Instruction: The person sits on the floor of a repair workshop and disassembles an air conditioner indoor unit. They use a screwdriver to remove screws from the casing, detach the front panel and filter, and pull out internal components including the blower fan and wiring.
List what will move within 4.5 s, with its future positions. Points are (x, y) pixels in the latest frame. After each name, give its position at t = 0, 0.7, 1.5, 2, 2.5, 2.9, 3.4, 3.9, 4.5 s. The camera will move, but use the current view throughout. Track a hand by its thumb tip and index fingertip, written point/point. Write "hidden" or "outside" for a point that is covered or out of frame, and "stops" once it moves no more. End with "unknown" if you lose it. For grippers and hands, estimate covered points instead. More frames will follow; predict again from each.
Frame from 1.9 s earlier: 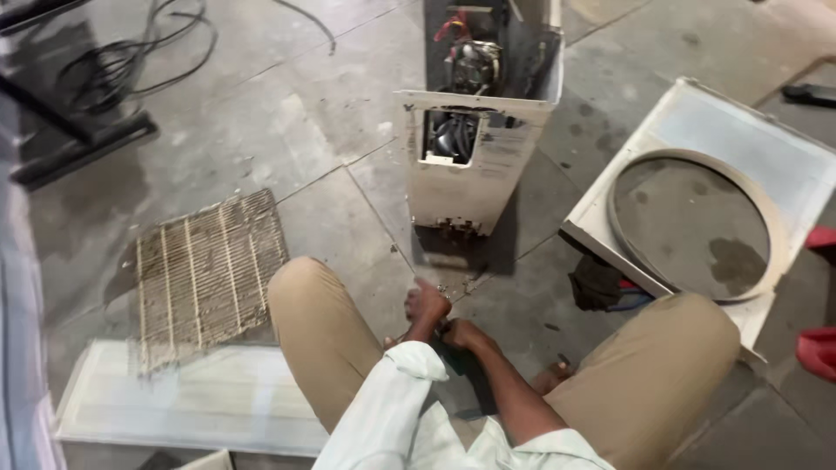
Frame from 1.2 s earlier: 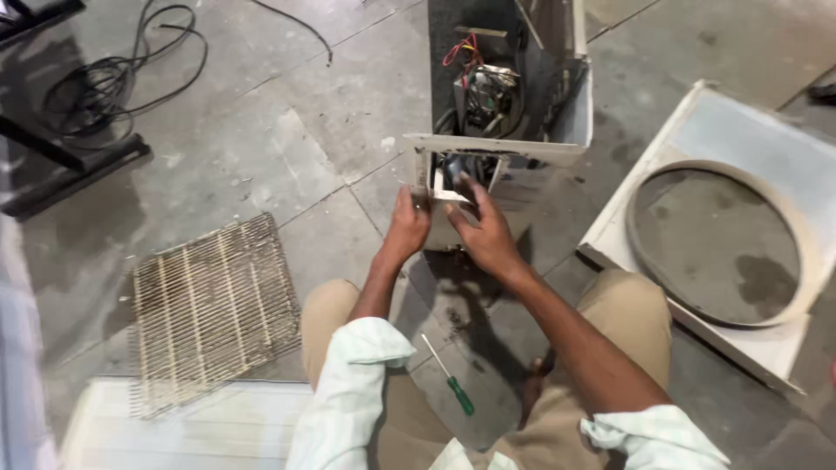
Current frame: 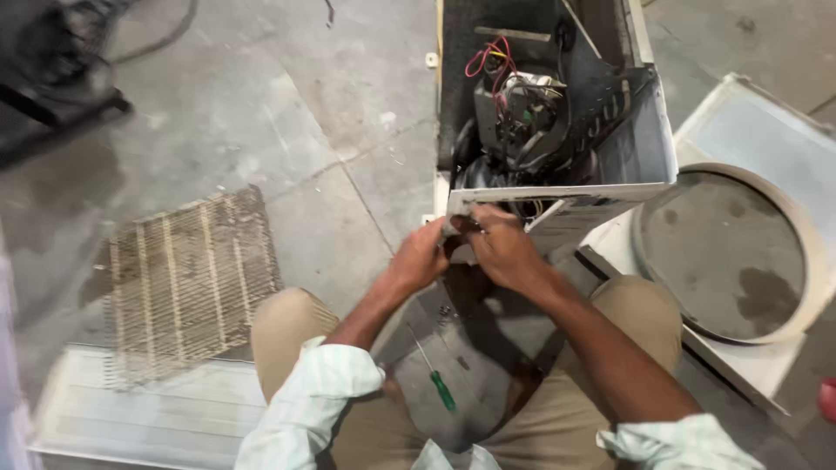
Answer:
beige metal side panel with cutout: (536, 225) (537, 226) (518, 225) (524, 228) (521, 223) (525, 227) (532, 229) stops
metal electrical box with capacitor and wires: (519, 98) (523, 99) (510, 127) (489, 123) (494, 134) (494, 140) (487, 143) (494, 144) (492, 150)
left hand: (453, 241)/(456, 218) (483, 222)/(475, 216) (458, 168)/(471, 178) (464, 179)/(468, 167) (463, 193)/(474, 175) (458, 197)/(468, 176) (454, 200)/(463, 186) (455, 198)/(464, 184) (454, 206)/(462, 191)
right hand: (463, 222)/(462, 211) (514, 58)/(539, 33) (547, 54)/(541, 48) (543, 227)/(542, 217) (515, 233)/(507, 230) (513, 241)/(516, 227) (512, 254)/(517, 228) (507, 260)/(514, 241) (510, 259)/(515, 234)

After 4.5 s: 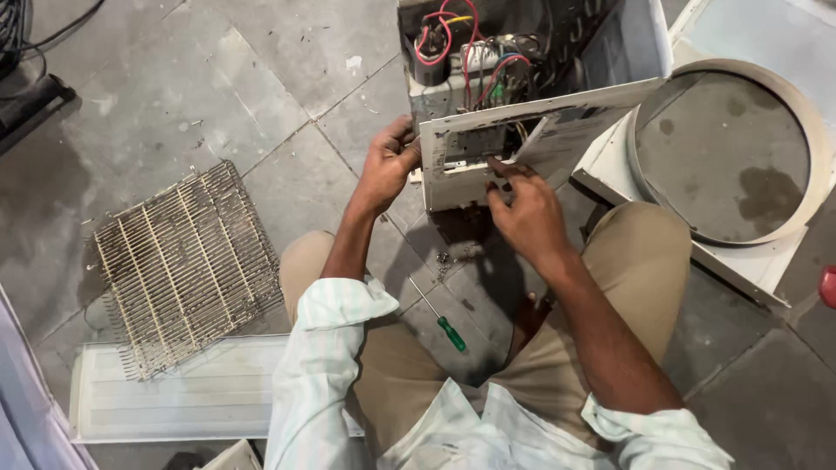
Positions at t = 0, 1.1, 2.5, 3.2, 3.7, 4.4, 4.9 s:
beige metal side panel with cutout: (519, 153) (492, 171) stops
metal electrical box with capacitor and wires: (460, 70) (455, 99) hidden hidden hidden hidden hidden
left hand: (426, 139)/(433, 122) (430, 157)/(430, 128) (435, 161)/(433, 168) (432, 163)/(435, 166) (438, 156)/(442, 149) (436, 158)/(433, 168) (436, 159)/(436, 169)
right hand: (492, 188)/(494, 160) (471, 225)/(468, 218) (448, 265)/(452, 256) (443, 269)/(451, 256) (440, 268)/(451, 255) (448, 260)/(448, 257) (451, 266)/(449, 257)

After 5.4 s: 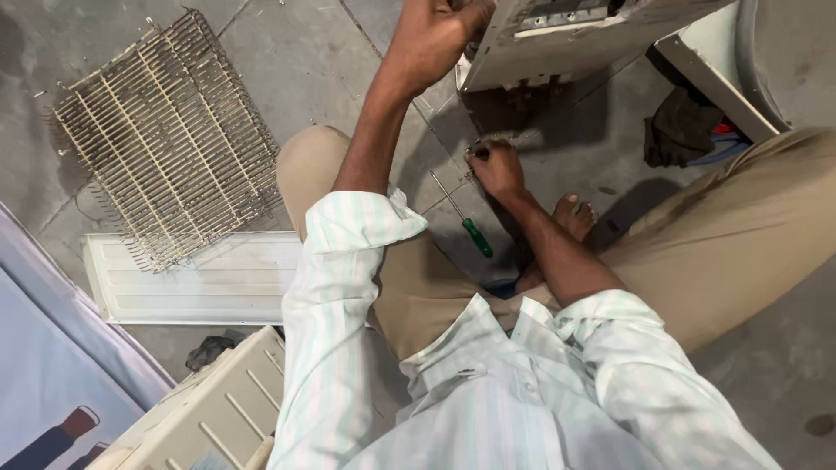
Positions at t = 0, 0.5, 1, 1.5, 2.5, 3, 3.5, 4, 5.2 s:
green-handled screwdriver: (462, 215) (462, 215) (462, 215) (462, 215) (462, 215) (462, 215) (460, 215) (485, 171) outside
small metal screw: hidden (471, 150) (497, 100) (563, 1) (560, 10) hidden hidden hidden hidden
left hand: (490, 2)/(488, 14) outside outside outside outside outside outside outside outside
right hand: (466, 156)/(474, 147) (464, 148)/(473, 144) (504, 101)/(503, 88) (573, 12)/outside (567, 28)/(568, 4) (586, 38)/(593, 7) (466, 234)/(476, 212) (487, 194)/(487, 178) outside

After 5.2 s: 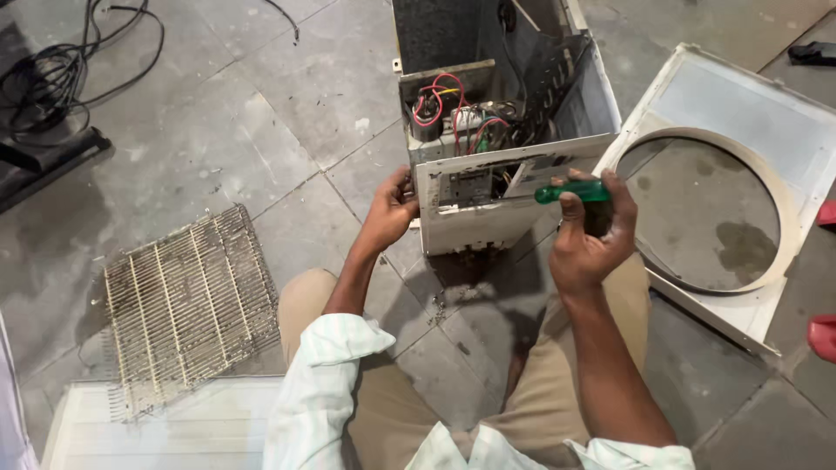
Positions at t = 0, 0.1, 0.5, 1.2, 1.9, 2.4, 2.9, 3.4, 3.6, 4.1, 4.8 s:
green-handled screwdriver: (539, 196) (537, 195) (530, 194) (532, 192) (513, 198) (516, 198) (519, 198) (523, 210) (525, 212) (520, 234) (503, 250)
metal electrical box with capacitor and wires: (455, 123) (453, 123) (454, 122) (454, 122) (457, 120) (458, 119) (454, 118) (445, 137) (445, 143) (435, 150) (435, 150)
small metal screw: hidden hidden hidden hidden hidden hidden hidden hidden (473, 219) (472, 246) (457, 292)
left hand: (427, 197)/(428, 171) (428, 198)/(428, 170) (431, 197)/(430, 173) (429, 198)/(430, 173) (432, 195)/(431, 172) (430, 196)/(430, 171) (428, 193)/(426, 165) (432, 189)/(430, 165) (429, 189)/(431, 172) (378, 200)/(391, 208) (445, 294)/(449, 287)
right hand: (565, 196)/(606, 174) (567, 195)/(609, 173) (571, 189)/(612, 168) (580, 183)/(621, 161) (569, 190)/(606, 167) (578, 191)/(618, 173) (590, 191)/(630, 173) (601, 201)/(644, 182) (606, 204)/(650, 181) (589, 225)/(631, 202) (538, 228)/(559, 208)

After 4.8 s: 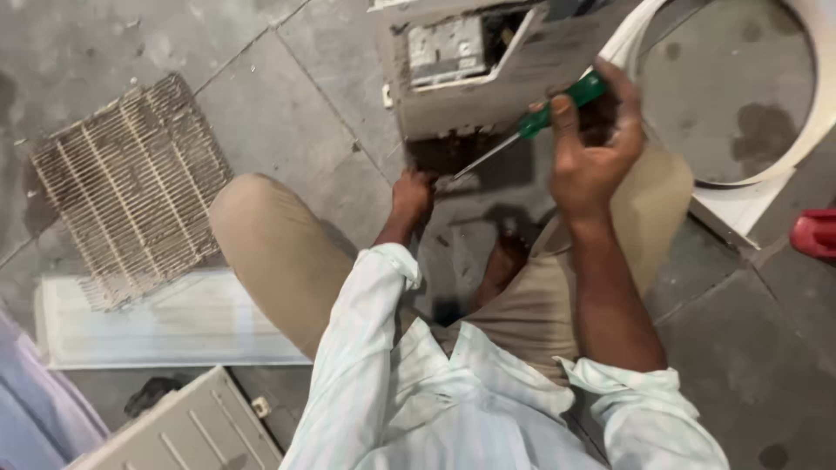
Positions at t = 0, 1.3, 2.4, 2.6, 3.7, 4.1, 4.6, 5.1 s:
green-handled screwdriver: (525, 131) (618, 114) (583, 106) (580, 104) (628, 84) (632, 80) (612, 82) (594, 81)
metal electrical box with capacitor and wires: (441, 26) (441, 26) (441, 26) (441, 26) outside outside outside outside
small metal screw: (447, 183) (484, 148) (464, 140) (453, 139) (483, 90) (488, 82) stops
left hand: (433, 179)/(437, 172) (473, 152)/(486, 139) (457, 147)/(466, 133) (462, 149)/(464, 123) (418, 56)/(405, 4) (425, 44)/outside (430, 62)/(414, 36) (429, 65)/(414, 38)
right hand: (559, 98)/(592, 68) (706, 94)/(749, 69) (656, 85)/(691, 57) (654, 79)/(675, 56) (723, 81)/(774, 56) (724, 79)/(781, 57) (693, 82)/(760, 64) (662, 85)/(741, 61)

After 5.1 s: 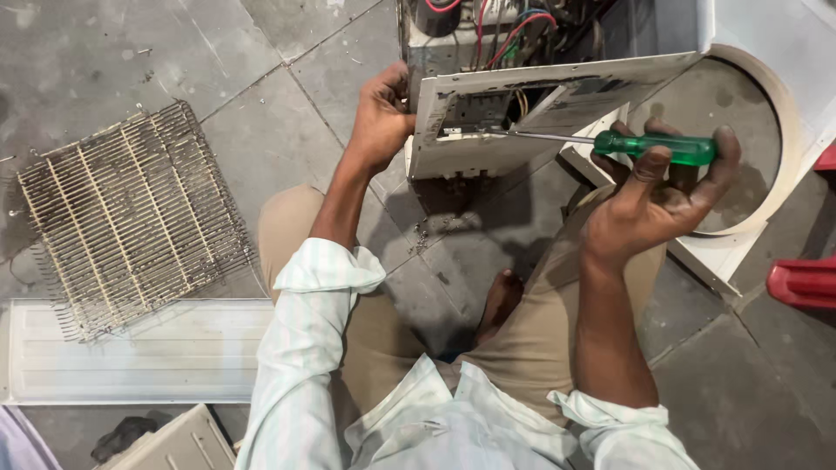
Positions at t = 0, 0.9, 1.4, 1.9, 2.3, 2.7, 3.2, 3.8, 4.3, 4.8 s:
green-handled screwdriver: (598, 141) (572, 137) (516, 117) (520, 108) (518, 114) (519, 112) (520, 115) (521, 115) (517, 116) (518, 109)
metal electrical box with capacitor and wires: (470, 29) (474, 30) (472, 33) (474, 30) (473, 26) (474, 17) (463, 8) (473, 4) outside outside
right hand: (661, 150)/(728, 134) (616, 147)/(691, 129) (522, 114)/(556, 84) (521, 99)/(563, 66) (539, 108)/(563, 83) (530, 113)/(564, 74) (521, 117)/(550, 78) (520, 116)/(564, 64) (518, 120)/(560, 72) (523, 121)/(553, 74)

